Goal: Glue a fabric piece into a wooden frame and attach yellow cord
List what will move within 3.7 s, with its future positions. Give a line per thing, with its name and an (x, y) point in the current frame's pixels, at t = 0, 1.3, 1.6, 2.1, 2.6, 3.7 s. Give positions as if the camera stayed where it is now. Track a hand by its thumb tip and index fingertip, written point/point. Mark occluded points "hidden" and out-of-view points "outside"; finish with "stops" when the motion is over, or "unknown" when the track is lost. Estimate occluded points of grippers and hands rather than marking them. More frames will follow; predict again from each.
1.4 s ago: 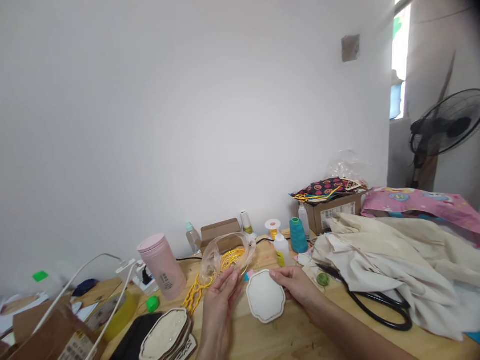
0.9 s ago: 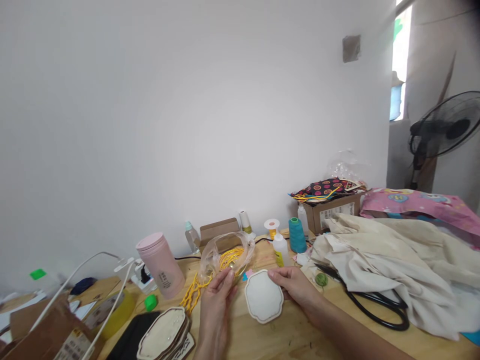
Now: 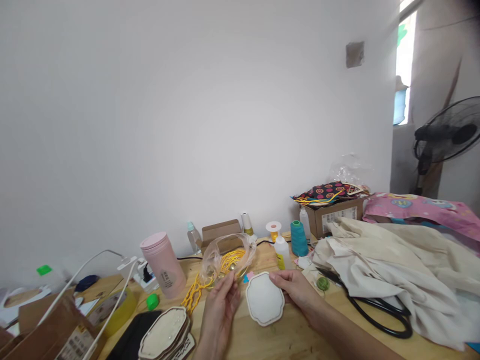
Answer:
wooden frame with white fabric: (265, 298) (265, 298) (265, 298) (265, 297) (264, 294) (265, 284)
left hand: (233, 277)/(233, 272) (231, 276)/(230, 274) (229, 277)/(229, 280) (224, 276)/(226, 282) (249, 279)/(255, 277) (257, 283)/(264, 288)
right hand: (269, 274)/(265, 283) (269, 273)/(266, 283) (269, 273)/(265, 283) (269, 273)/(265, 283) (270, 272)/(265, 279) (272, 266)/(266, 273)

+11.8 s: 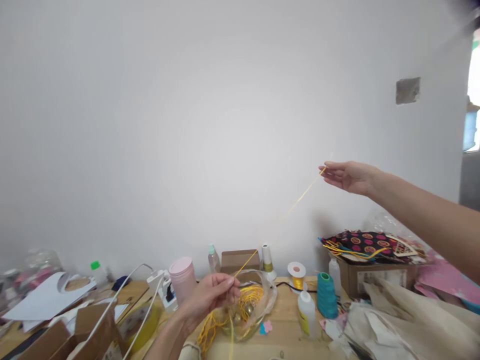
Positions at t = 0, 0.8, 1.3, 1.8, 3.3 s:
yellow cord: (270, 232) (234, 272) (200, 319) (198, 317) hidden
yellow cord: hidden hidden hidden (243, 279) (304, 177)
left hand: (236, 278)/(239, 285) (226, 266)/(229, 268) (200, 298)/(207, 306) (202, 289)/(207, 298) (247, 261)/(248, 267)
right hand: (326, 167)/(325, 165) (227, 260)/(223, 260) unknown

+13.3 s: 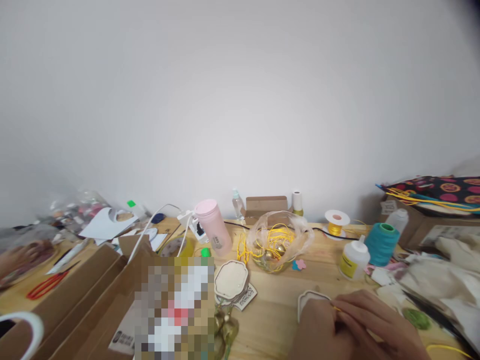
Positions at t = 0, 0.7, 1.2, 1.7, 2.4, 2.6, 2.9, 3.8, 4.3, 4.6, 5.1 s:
yellow cord: (336, 309) (344, 299) (337, 304) (340, 297) (339, 300) (338, 299) (342, 303) (340, 296) (334, 296) (332, 294) (338, 299)
right hand: (346, 317)/(332, 307) (356, 312)/(345, 303) (351, 314)/(342, 306) (346, 313)/(337, 305) (345, 315)/(336, 308) (346, 317)/(337, 308) (354, 314)/(348, 306) (348, 296)/(345, 302) (346, 301)/(344, 310) unknown

